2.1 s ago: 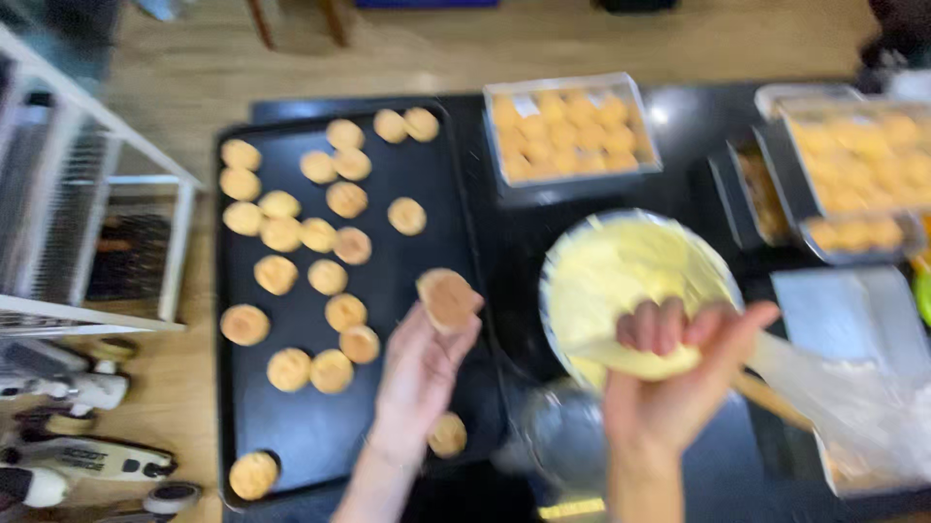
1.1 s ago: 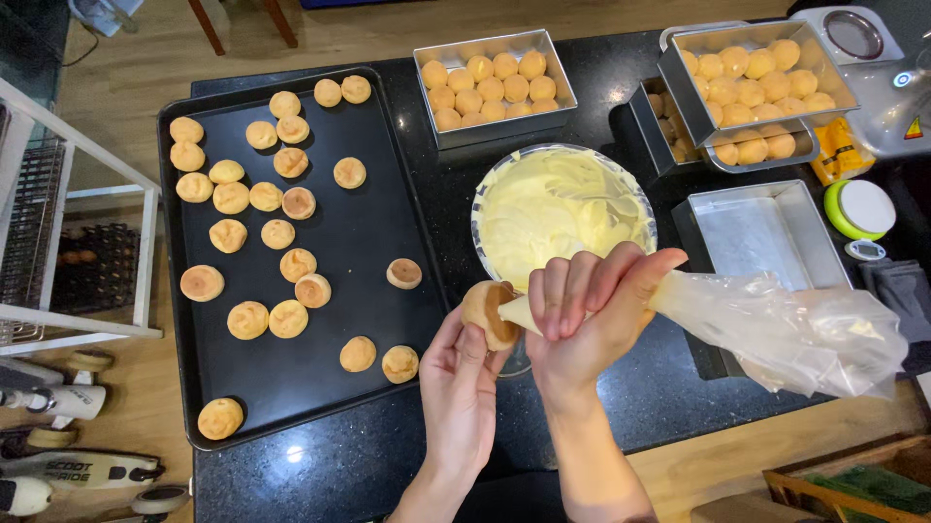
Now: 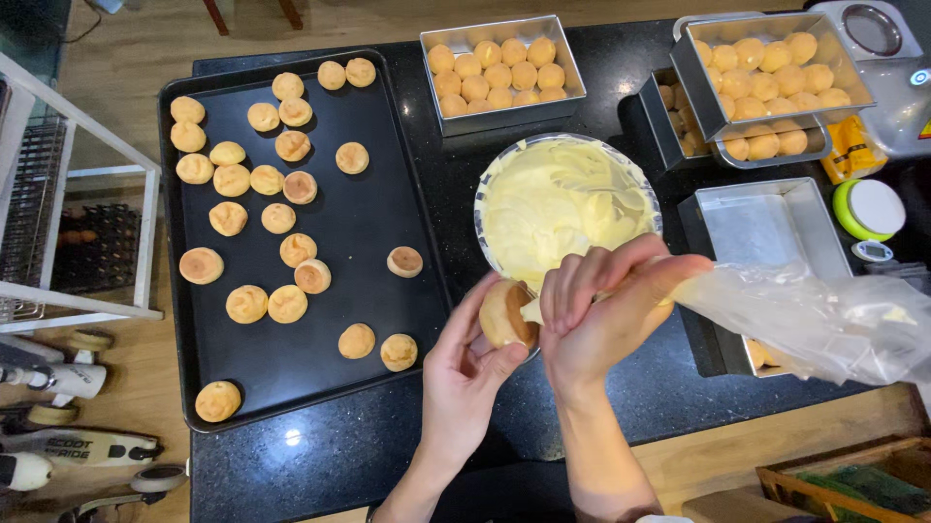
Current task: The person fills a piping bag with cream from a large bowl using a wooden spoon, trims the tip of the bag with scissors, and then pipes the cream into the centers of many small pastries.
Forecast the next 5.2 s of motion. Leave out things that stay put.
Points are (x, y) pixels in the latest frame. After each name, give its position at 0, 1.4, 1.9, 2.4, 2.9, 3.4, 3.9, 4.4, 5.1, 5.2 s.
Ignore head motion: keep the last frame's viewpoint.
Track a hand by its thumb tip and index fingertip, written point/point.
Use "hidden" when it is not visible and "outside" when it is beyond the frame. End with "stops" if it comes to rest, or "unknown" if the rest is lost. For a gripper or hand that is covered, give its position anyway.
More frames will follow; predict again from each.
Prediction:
clear piping bag of cream: (684, 291) (649, 253) (593, 263) (575, 259) (579, 271) (571, 273) (704, 305) outside outside outside
small round pastry: (508, 314) (491, 327) (458, 318) (454, 325) (466, 327) (471, 330) (515, 333) (783, 365) (720, 308) (720, 308)
left hand: (521, 345)/(492, 278) (524, 360)/(479, 289) (491, 344)/(450, 281) (490, 354)/(450, 284) (500, 359)/(461, 288) (504, 361)/(467, 291) (545, 365)/(517, 294) (783, 380)/(772, 344) (749, 301)/(733, 274) (758, 330)/(740, 297)
right hand: (696, 265)/(612, 282) (613, 241)/(578, 297) (533, 270)/(505, 268) (493, 316)/(514, 305) (494, 317)/(522, 316) (500, 318)/(531, 314) (621, 324)/(618, 315) outside outside outside

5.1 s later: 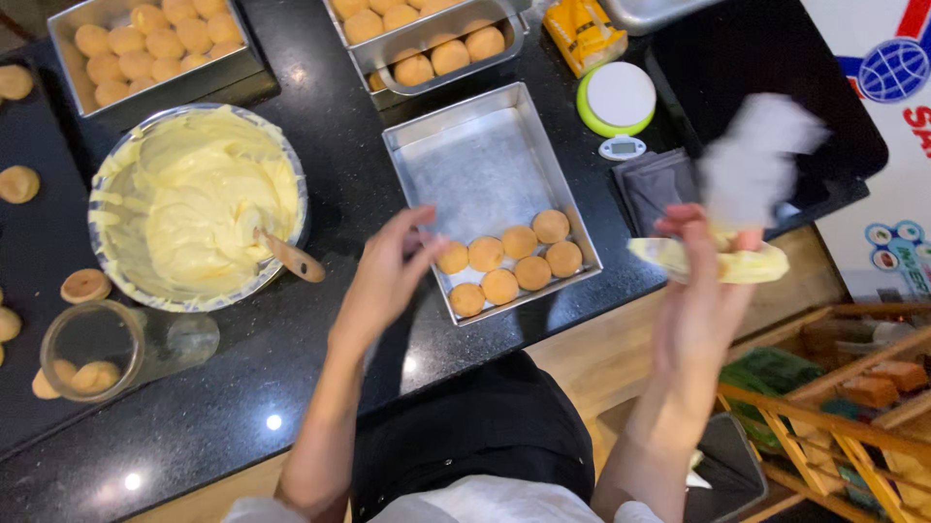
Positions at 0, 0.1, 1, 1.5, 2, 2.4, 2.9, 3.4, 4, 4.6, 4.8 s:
clear piping bag of cream: (735, 218) (625, 204) (774, 290) (336, 299) outside (18, 359) (119, 365) (80, 391) (256, 335) (231, 353) (216, 362)
tall clear plastic cup: (119, 349) (119, 349) (119, 349) (119, 349) outside outside outside outside (175, 363) (145, 373) (119, 382)
wooden-handled spatula: (284, 251) (284, 251) (284, 251) (284, 251) (284, 251) (284, 251) (284, 251) (284, 251) (284, 251) (284, 251) (284, 215)
left hand: (441, 249)/(431, 220) (396, 293)/(388, 256) (668, 237)/(668, 236) (199, 375)/(311, 308) outside (35, 375)/(29, 356) (85, 373)/(95, 357) (39, 416)/(20, 377) (156, 346)/(178, 336) (205, 381)/(180, 348) (233, 372)/(193, 335)
right hand: (691, 222)/(722, 187) (603, 223)/(642, 180) (763, 306)/(803, 287) (373, 324)/(359, 303) (81, 380)/(44, 312) (95, 454)/(79, 343) (147, 344)/(151, 339) (121, 373)/(141, 355) (333, 299)/(328, 308) (282, 262)/(303, 241) (309, 212)/(345, 207)

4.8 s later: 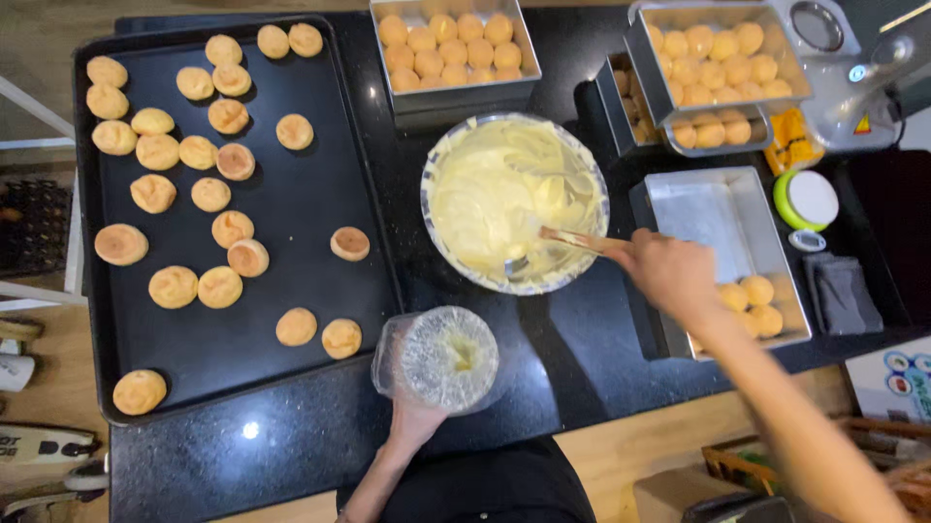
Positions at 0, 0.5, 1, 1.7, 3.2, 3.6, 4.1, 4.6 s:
clear piping bag of cream: (444, 357) (416, 392) (388, 392) (435, 324) (275, 340) (268, 368) (284, 370) (302, 372)
tall clear plastic cup: (445, 360) (414, 390) (383, 394) (425, 342) (247, 347) (251, 364) (265, 368) (280, 372)
wooden-handled spatula: (589, 243) (579, 233) (560, 240) (613, 202) (613, 165) (565, 175) (531, 197) (518, 202)
left hand: (457, 371)/(428, 325) (429, 419)/(412, 388) (407, 424)/(394, 398) (442, 390)/(414, 302) (338, 393)/(300, 340) (319, 410)/(304, 365) (344, 413)/(312, 365) (364, 418)/(326, 367)
right hand: (612, 246)/(651, 251) (611, 230)/(632, 202) (594, 236)/(628, 220) (696, 239)/(715, 232) (679, 157)/(723, 137) (591, 169)/(612, 160) (557, 191)/(575, 185) (557, 197)/(567, 199)

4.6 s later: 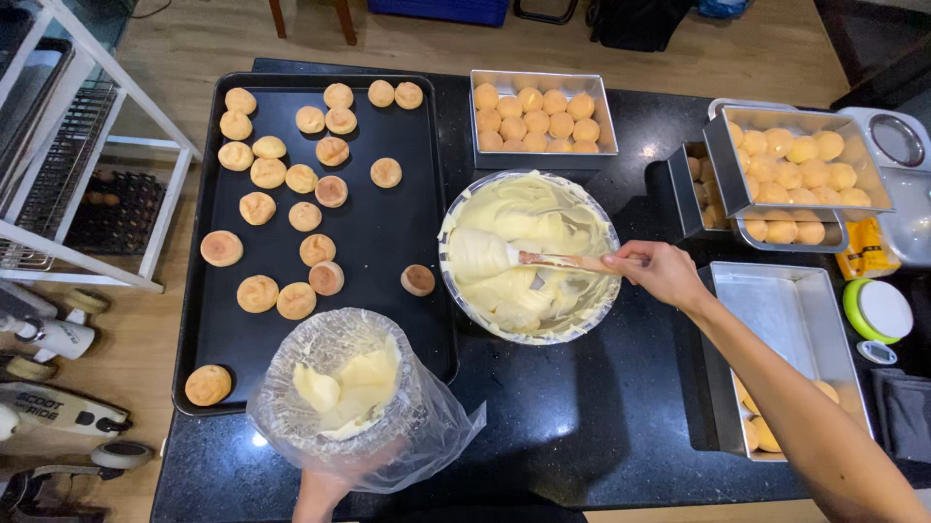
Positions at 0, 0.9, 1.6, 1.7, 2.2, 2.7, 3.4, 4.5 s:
clear piping bag of cream: (349, 392) (463, 330) (359, 306) (323, 320) (311, 398) (326, 386) (397, 350) (434, 366)
tall clear plastic cup: (343, 386) (476, 331) (351, 313) (313, 326) (299, 393) (316, 381) (394, 349) (430, 371)
wooden-handled spatula: (567, 261) (689, 225) (672, 294) (655, 217) (574, 256) (558, 266) (617, 251) (687, 231)
left hand: (399, 447)/(371, 391) (482, 385)/(450, 271) (406, 368)/(353, 310) (376, 380)/(328, 324) (366, 453)/(336, 402) (377, 441)/(353, 394) (421, 416)/(402, 350) (466, 434)/(437, 370)
right hand: (606, 262)/(615, 265) (825, 200)/(828, 172) (810, 296)/(817, 264) (790, 240)/(821, 216) (602, 251)/(619, 241) (600, 262)/(609, 260) (690, 268)/(682, 268) (826, 285)/(849, 255)

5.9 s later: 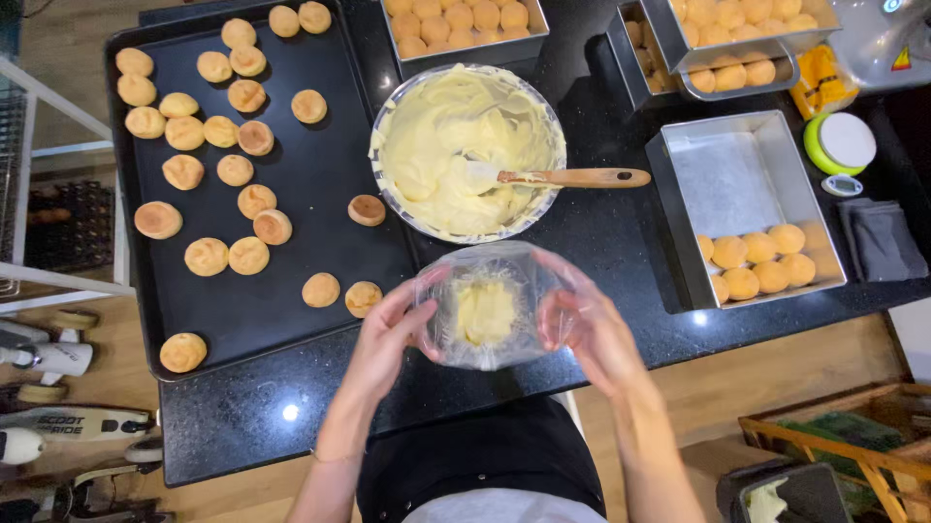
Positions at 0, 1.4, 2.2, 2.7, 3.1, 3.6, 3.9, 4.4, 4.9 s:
clear piping bag of cream: (487, 308) (485, 52) (505, 86) (520, 144) (541, 138) (623, 228) (634, 262) (657, 196) (651, 217)
left hand: (429, 303)/(442, 273) outside (495, 32)/(486, 67) (510, 156)/(506, 64) (561, 186)/(535, 103) (501, 366)/(492, 254) (518, 357)/(475, 250) (257, 93)/(250, 91) (268, 56)/(255, 44)
right hand: (571, 290)/(539, 263) outside/(456, 16) (511, 53)/(503, 28) (520, 92)/(509, 96) (552, 95)/(544, 96) (692, 222)/(657, 204) (695, 262)/(663, 243) (707, 178)/(689, 176) (717, 195)/(696, 192)

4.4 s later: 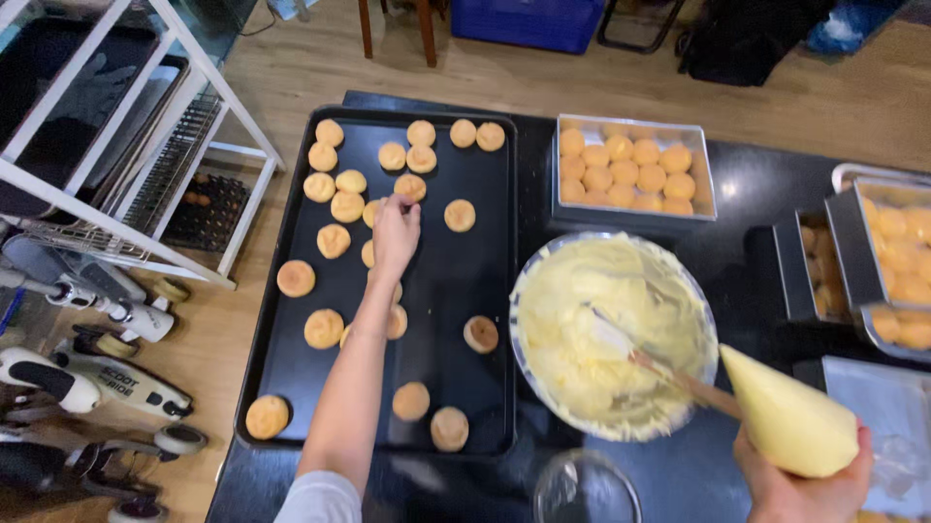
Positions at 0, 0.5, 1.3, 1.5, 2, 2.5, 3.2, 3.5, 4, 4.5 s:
clear piping bag of cream: (797, 424) (782, 441) outside outside outside outside outside outside outside outside
small round pastry: (420, 158) (429, 170) outside outside outside outside outside outside outside outside
left hand: (418, 205)/(411, 201) (434, 172)/(427, 161) outside outside outside outside outside outside outside outside
right hand: (870, 433)/(844, 419) (875, 451)/(848, 438) outside outside outside outside outside outside outside outside

